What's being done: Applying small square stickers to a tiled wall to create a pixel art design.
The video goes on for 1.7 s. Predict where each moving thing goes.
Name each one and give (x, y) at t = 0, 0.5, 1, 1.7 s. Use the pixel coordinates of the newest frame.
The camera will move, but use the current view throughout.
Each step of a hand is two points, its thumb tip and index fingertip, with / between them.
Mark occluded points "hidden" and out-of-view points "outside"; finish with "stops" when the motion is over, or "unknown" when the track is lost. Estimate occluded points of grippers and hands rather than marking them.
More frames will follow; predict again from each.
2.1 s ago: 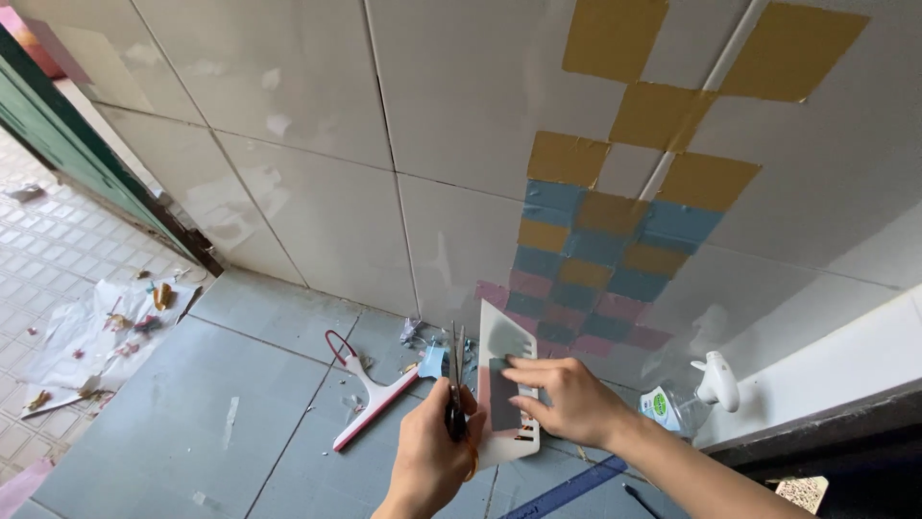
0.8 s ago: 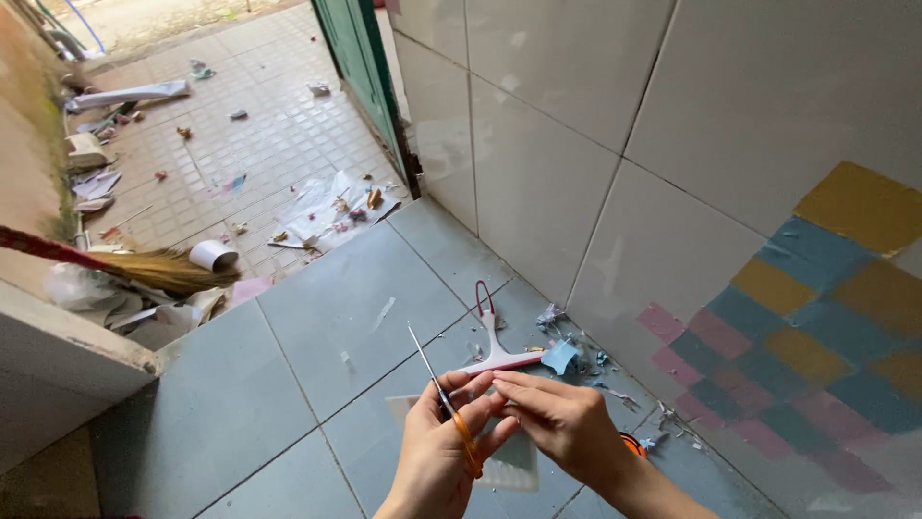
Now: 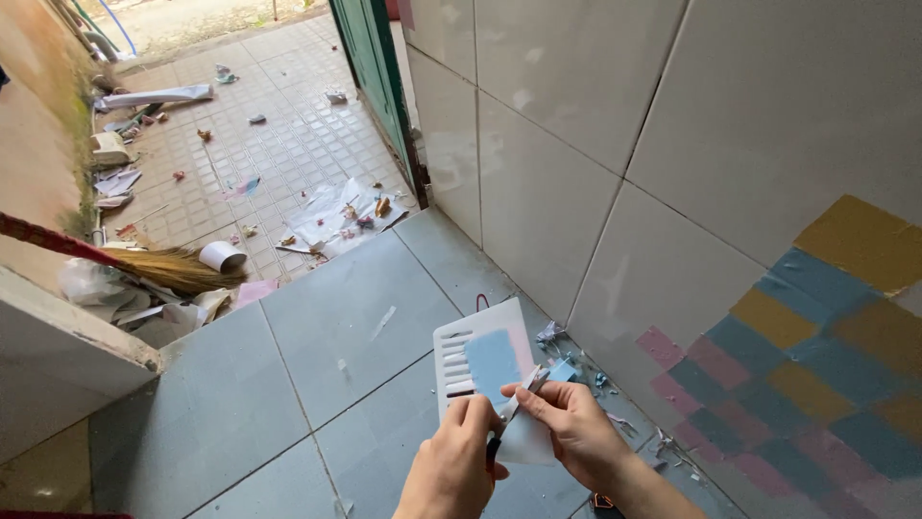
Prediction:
white slotted plastic scraper: (494, 378) (520, 341) (460, 318) (451, 375)
orange-handled scissors: (504, 418) (524, 377) (462, 352) (462, 433)
left hand: (489, 466)/(486, 425) (407, 497)/(413, 460) outside/(242, 510) (448, 453)/(450, 418)
right hand: (525, 393)/(505, 393) (552, 345)/(539, 351) (492, 320)/(484, 330) (470, 398)/(467, 399)

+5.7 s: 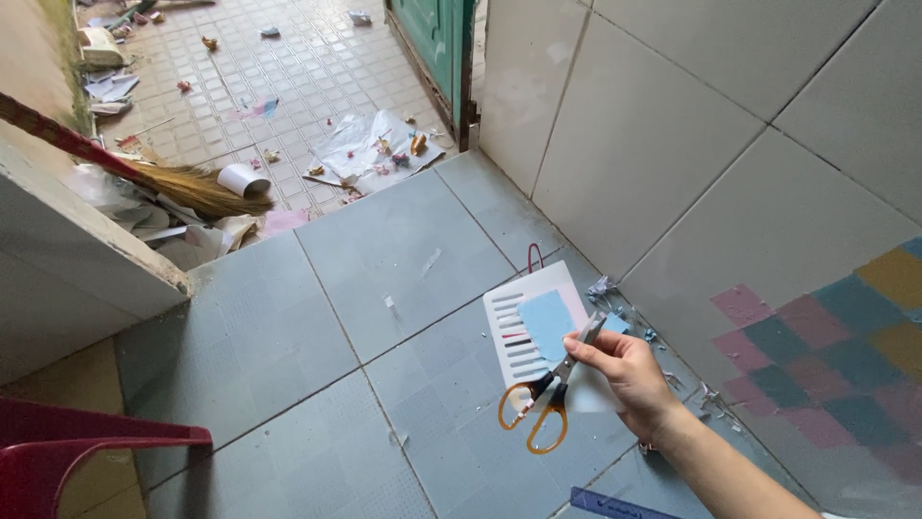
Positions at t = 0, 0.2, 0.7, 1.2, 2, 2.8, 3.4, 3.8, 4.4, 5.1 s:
white slotted plastic scraper: (545, 332) (549, 328) (629, 306) (713, 362) (709, 447) (765, 468) (802, 466) (846, 445) outside outside
orange-handled scissors: (555, 381) (567, 383) (651, 396) (731, 431) (805, 448) (873, 452) outside outside outside outside
yellow square sticker: hidden (262, 298) (567, 349) (561, 378) (628, 376) (667, 346) (722, 367) (815, 361) outside outside
left hand: (124, 311)/(67, 226) (285, 325)/(245, 255) (588, 375)/(569, 316) (560, 398)/(564, 367) (618, 363)/(617, 356) (649, 360)/(606, 316) (670, 378)/(678, 359) (797, 393)/(834, 340) outside outside
right hand: (574, 346)/(564, 345) (583, 349)/(574, 341) (668, 360)/(655, 322) (747, 317)/(677, 308) (703, 337)/(640, 328) (728, 378)/(709, 351) (780, 380)/(748, 342) (857, 376)/(835, 330) outside outside

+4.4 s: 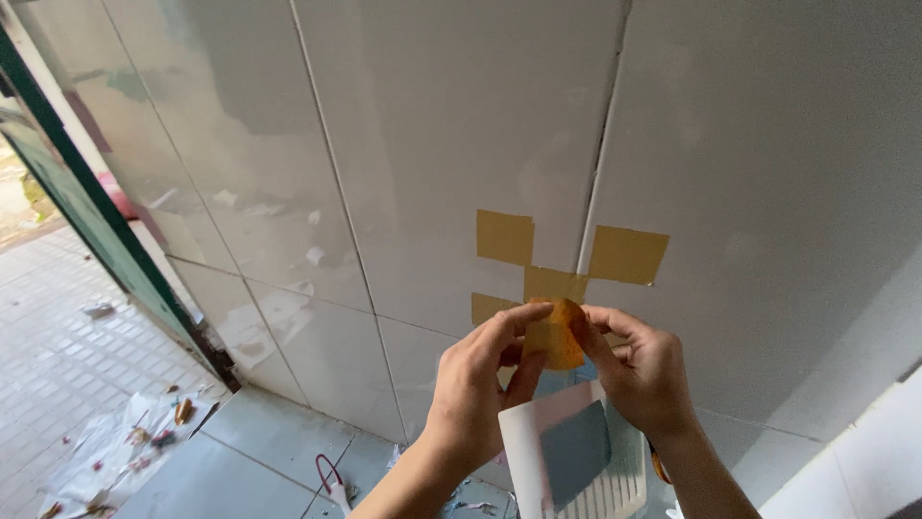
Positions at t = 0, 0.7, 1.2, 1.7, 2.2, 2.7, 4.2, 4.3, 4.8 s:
white slotted plastic scraper: (576, 456) (569, 367) (562, 356) (567, 325) (579, 341) (578, 350) (570, 339) stops
orange-handled scissors: (658, 464) (692, 416) (698, 403) (693, 401) (746, 381) (737, 367) (743, 387) stops
yellow square sticker: (555, 334) (577, 233) (588, 220) (589, 202) (593, 222) (594, 229) (592, 214) stops
left hand: (540, 363)/(546, 310) (554, 248)/(524, 172) (573, 227)/(569, 218) (564, 210)/(565, 193) (572, 221)/(542, 185) (566, 227)/(546, 190) (564, 229)/(537, 186) stops
right hand: (581, 330)/(579, 314) (615, 251)/(614, 248) (610, 228)/(636, 206) (626, 233)/(635, 236) (633, 245)/(649, 252) (619, 242)/(638, 226) (627, 242)/(664, 236) (626, 242)/(662, 239) (624, 241)/(662, 245)

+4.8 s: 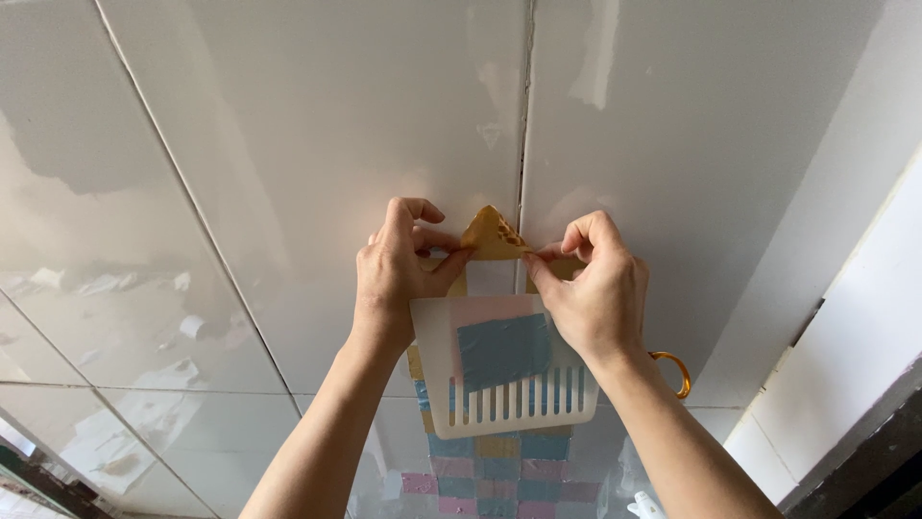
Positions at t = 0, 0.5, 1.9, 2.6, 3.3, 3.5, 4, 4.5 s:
white slotted plastic scraper: (504, 365) (504, 363) (547, 356) (552, 359) (516, 308) (509, 310) (491, 302) (491, 294)
orange-handled scissors: (666, 373) (663, 373) (706, 347) (711, 331) (704, 312) (711, 295) (709, 288) (677, 331)
yellow square sticker: (493, 236) (490, 236) (484, 234) (483, 239) (480, 222) (486, 229) (479, 224) (468, 212)
left hand: (468, 254)/(434, 217) (470, 254)/(432, 217) (476, 262)/(425, 224) (451, 246)/(420, 223) (515, 318)/(524, 272) (502, 320)/(510, 276) (488, 318)/(493, 268) (486, 307)/(486, 259)
right hand: (532, 254)/(568, 251) (532, 259)/(568, 255) (533, 267)/(570, 263) (539, 254)/(562, 254) (531, 218)/(550, 234) (534, 214)/(563, 233) (537, 207)/(593, 229) (541, 306)/(501, 252)

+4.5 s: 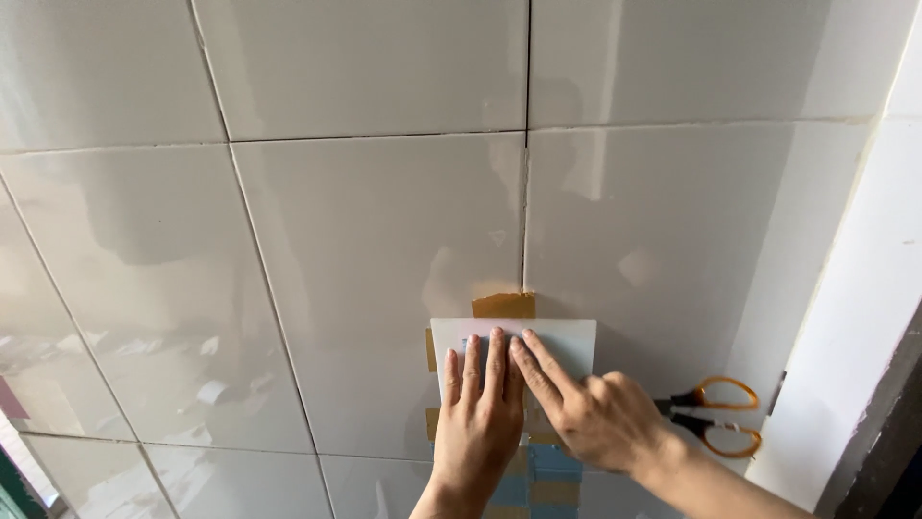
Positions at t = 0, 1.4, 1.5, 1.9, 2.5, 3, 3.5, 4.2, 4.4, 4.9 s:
white slotted plastic scraper: (514, 375) (506, 356) (505, 356) (506, 352) (506, 374) (507, 344) (509, 385) (504, 356) (503, 360) (503, 349)
orange-handled scissors: (680, 411) (674, 423) (675, 423) (674, 423) (669, 440) (673, 414) (670, 452) (666, 420) (660, 424) (666, 413)
left hand: (509, 386)/(509, 343) (501, 362)/(504, 320) (499, 362)/(505, 320) (500, 360)/(505, 317) (501, 380)/(503, 339) (501, 350)/(504, 310) (504, 393)/(508, 351) (502, 357)/(501, 320) (500, 367)/(500, 327) (498, 354)/(501, 312)
right hand: (559, 386)/(524, 338) (560, 367)/(522, 320) (559, 364)/(521, 319) (559, 361)/(523, 314) (558, 382)/(521, 338) (561, 354)/(523, 307) (554, 396)/(519, 352) (558, 364)/(517, 321) (557, 372)/(520, 326) (558, 358)/(517, 311)

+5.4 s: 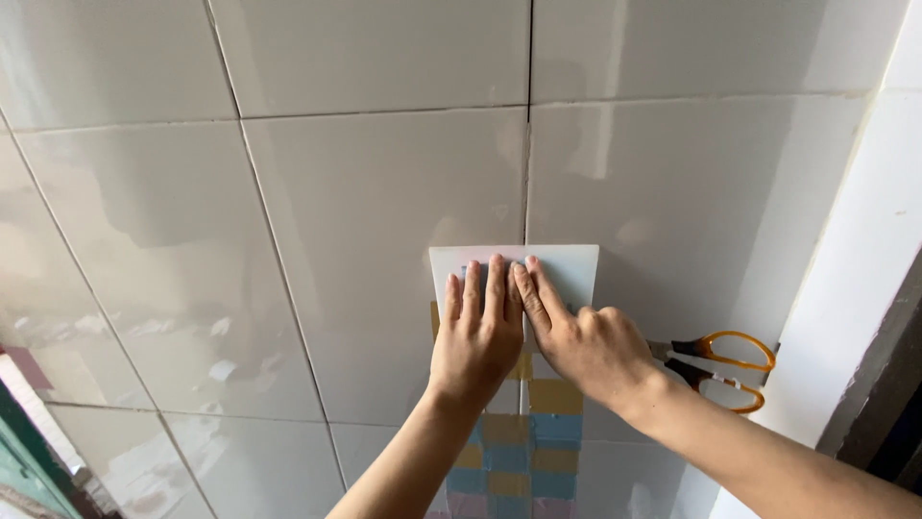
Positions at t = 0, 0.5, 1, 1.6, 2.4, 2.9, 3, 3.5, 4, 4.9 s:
white slotted plastic scraper: (514, 301) (514, 339) (512, 323) (509, 315) (501, 316) (498, 318) (498, 323) (493, 315) (487, 306) (492, 316)
orange-handled scissors: (683, 359) (679, 391) (674, 384) (672, 367) (659, 366) (650, 360) (644, 363) (648, 361) (651, 345) (648, 364)
left hand: (500, 302)/(514, 266) (501, 343)/(514, 308) (499, 326)/(512, 291) (504, 317)/(507, 280) (499, 318)/(498, 282) (495, 325)/(495, 288) (494, 329)/(492, 295) (490, 322)/(490, 283) (479, 306)/(488, 268) (488, 320)/(495, 282)
right hand: (569, 312)/(519, 262) (566, 348)/(518, 305) (563, 334)/(514, 291) (561, 322)/(521, 279) (549, 323)/(510, 281) (546, 325)/(507, 291) (540, 333)/(506, 293) (539, 320)/(514, 278) (546, 320)/(500, 276) (538, 330)/(513, 283)

